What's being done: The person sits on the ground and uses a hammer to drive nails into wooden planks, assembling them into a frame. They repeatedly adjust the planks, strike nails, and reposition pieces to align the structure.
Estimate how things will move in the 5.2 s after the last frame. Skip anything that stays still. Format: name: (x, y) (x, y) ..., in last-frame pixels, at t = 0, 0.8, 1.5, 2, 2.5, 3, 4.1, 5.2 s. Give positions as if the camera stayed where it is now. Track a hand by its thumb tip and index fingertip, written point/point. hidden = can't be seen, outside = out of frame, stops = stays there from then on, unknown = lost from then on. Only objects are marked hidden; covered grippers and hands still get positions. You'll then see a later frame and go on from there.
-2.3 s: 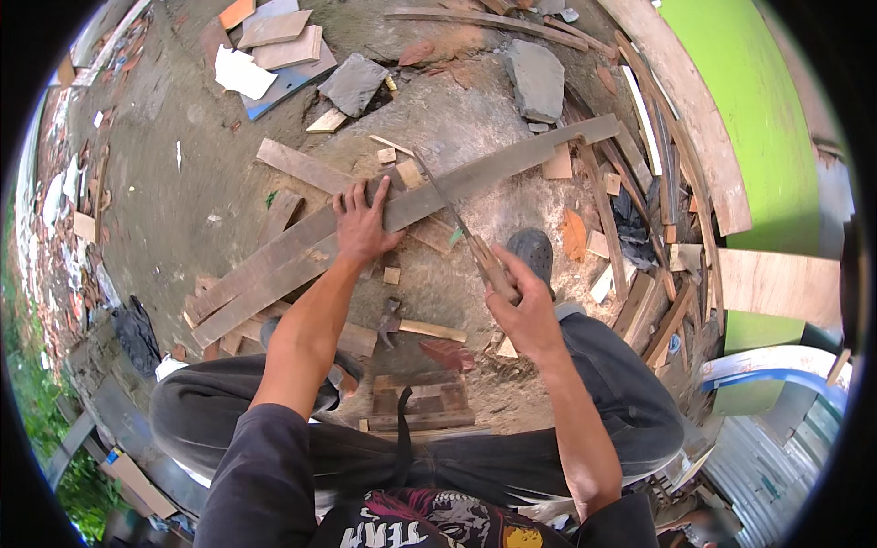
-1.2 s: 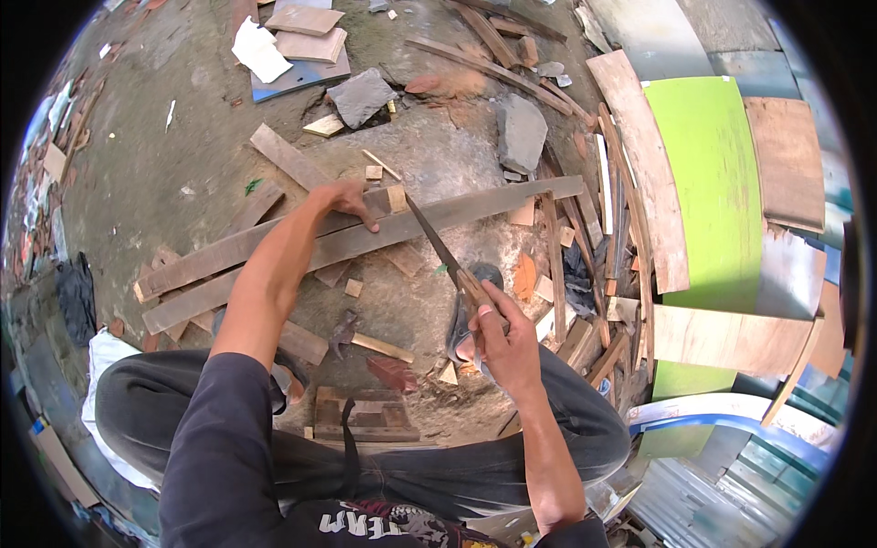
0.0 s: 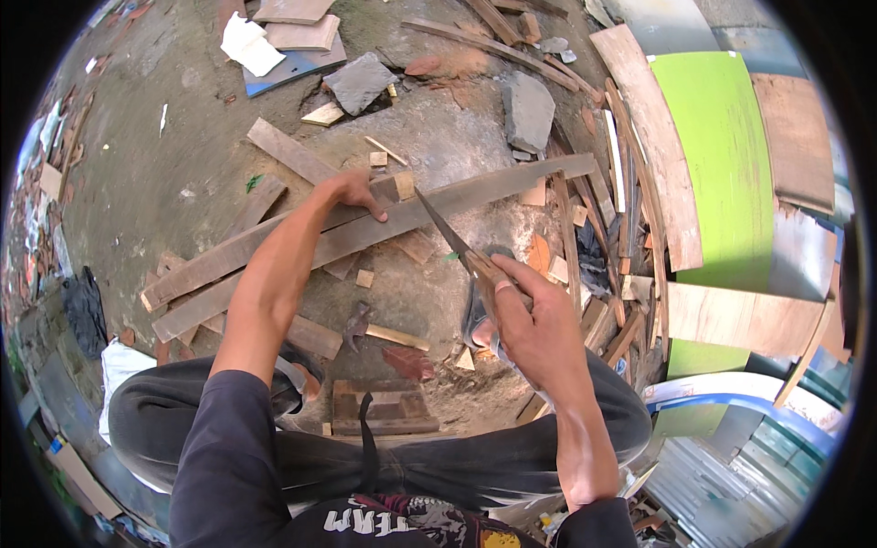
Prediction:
hand saw with wooden handle: (463, 252) (475, 259) (507, 258) (473, 268) (476, 252) (423, 219) (363, 186) (341, 213)
shorter wooden beam with pale cut ends: (271, 233) (272, 232) (260, 210) (257, 210) (257, 210) (257, 210) (256, 223) (183, 161)
long notched wooden beam: (373, 227) (373, 227) (373, 227) (385, 213) (374, 215) (294, 247) (263, 273) (264, 271)
left hand: (381, 222)/(376, 190) (379, 223)/(373, 198) (372, 172)/(353, 152) (415, 205)/(394, 199) (385, 239)/(386, 202) (294, 272)/(292, 236) (257, 245)/(240, 218) (302, 265)/(281, 234)
right hand: (500, 289)/(495, 270) (504, 306)/(498, 281) (534, 318)/(528, 291) (491, 320)/(495, 294) (491, 303)/(494, 277) (453, 279)/(458, 248) (452, 247)/(447, 212) (417, 264)/(414, 224)

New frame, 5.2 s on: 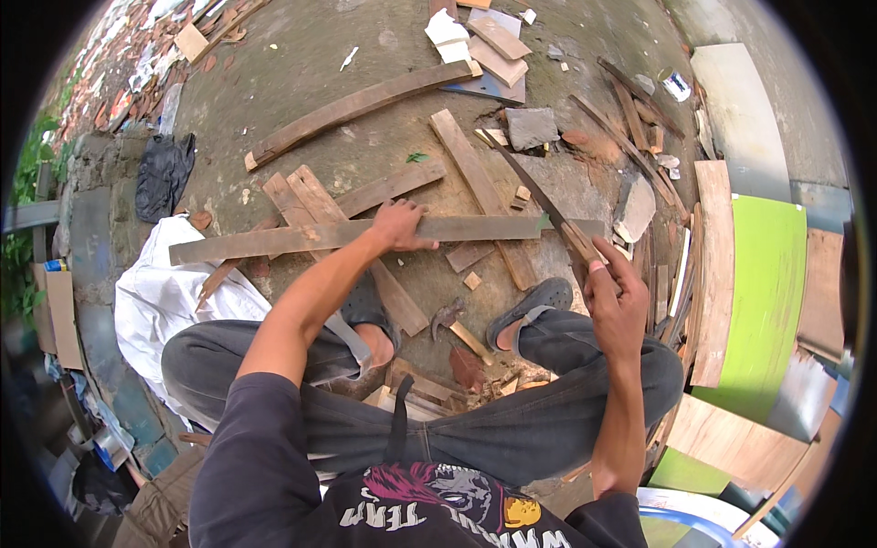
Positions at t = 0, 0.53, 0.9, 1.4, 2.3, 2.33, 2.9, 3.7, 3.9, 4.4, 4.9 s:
hand saw with wooden handle: (554, 212) (577, 242) (600, 250) (611, 243) (480, 288) (476, 289) (471, 296) (472, 298) (471, 298) (468, 302) (531, 301)
long notched wooden beam: (391, 232) (409, 222) (415, 230) (407, 234) (406, 242) (408, 242) (404, 238) (409, 240) stops
left hand: (431, 243)/(422, 210) (422, 242)/(416, 210) (424, 253)/(421, 217) (422, 256)/(417, 222) (439, 235)/(420, 233) (439, 235)/(418, 233) (442, 228)/(416, 227) (431, 219)/(407, 231) (434, 218)/(409, 230) (436, 222)/(408, 228) (422, 262)/(410, 232)
right hand: (595, 265)/(593, 243) (613, 297)/(615, 266) (633, 307)/(633, 277) (641, 305)/(642, 275) (496, 348)/(502, 329) (493, 348)/(500, 329) (484, 350)/(496, 327) (477, 358)/(485, 334) (477, 357)/(485, 332) (473, 361)/(481, 336) (533, 360)/(546, 334)

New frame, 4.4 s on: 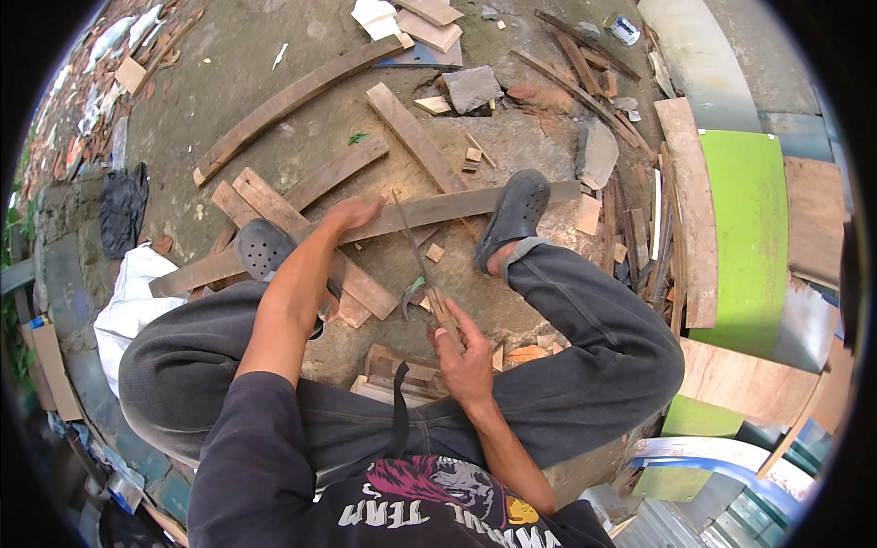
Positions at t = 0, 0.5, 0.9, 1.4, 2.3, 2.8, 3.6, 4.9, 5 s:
hand saw with wooden handle: (425, 271) (490, 259) (498, 257) (468, 266) (463, 269) (458, 267) (469, 250) (447, 258) (445, 257)
long notched wooden beam: (363, 222) (369, 220) (365, 203) (359, 209) (358, 218) (356, 217) (358, 202) stops
left hand: (388, 199)/(363, 211) (380, 242)/(364, 215) (380, 221)/(364, 193) (372, 224)/(346, 197) (375, 229)/(350, 201) (366, 215)/(352, 198) (374, 214)/(362, 188) stops
right hand: (440, 332)/(446, 306) (504, 322)/(514, 292) (506, 323)/(518, 297) (480, 324)/(491, 296) (469, 324)/(481, 294) (462, 327)/(476, 295) (483, 318)/(490, 292) (468, 326)/(477, 298) (467, 326)/(475, 296)

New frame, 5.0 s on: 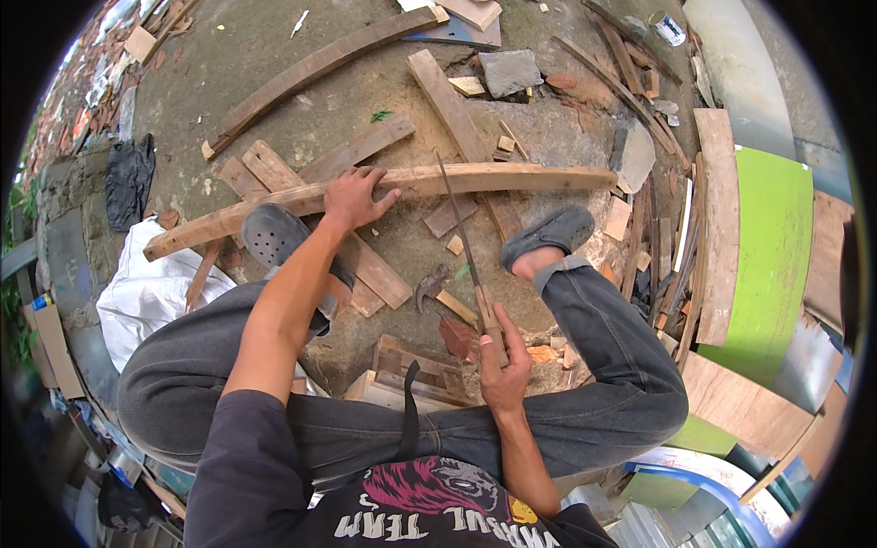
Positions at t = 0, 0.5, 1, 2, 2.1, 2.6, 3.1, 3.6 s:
hand saw with wooden handle: (470, 262) (471, 258) (470, 267) (448, 264) (449, 263) (454, 266) (456, 256) (454, 248)
long notched wooden beam: (377, 185) (377, 175) (380, 189) (381, 197) (384, 196) (394, 194) stops
left hand: (396, 193)/(381, 170) (394, 196)/(376, 163) (405, 192)/(374, 175) (417, 178)/(386, 187) (419, 179)/(387, 188) (412, 181)/(385, 186) (410, 179)/(383, 182) (409, 175)/(385, 180)
right hand: (486, 338)/(498, 306) (481, 331)/(493, 300) (482, 330)/(495, 298) (464, 331)/(477, 301) (464, 334)/(475, 303) (461, 342)/(476, 308) (462, 320)/(471, 292) (464, 305)/(471, 280)

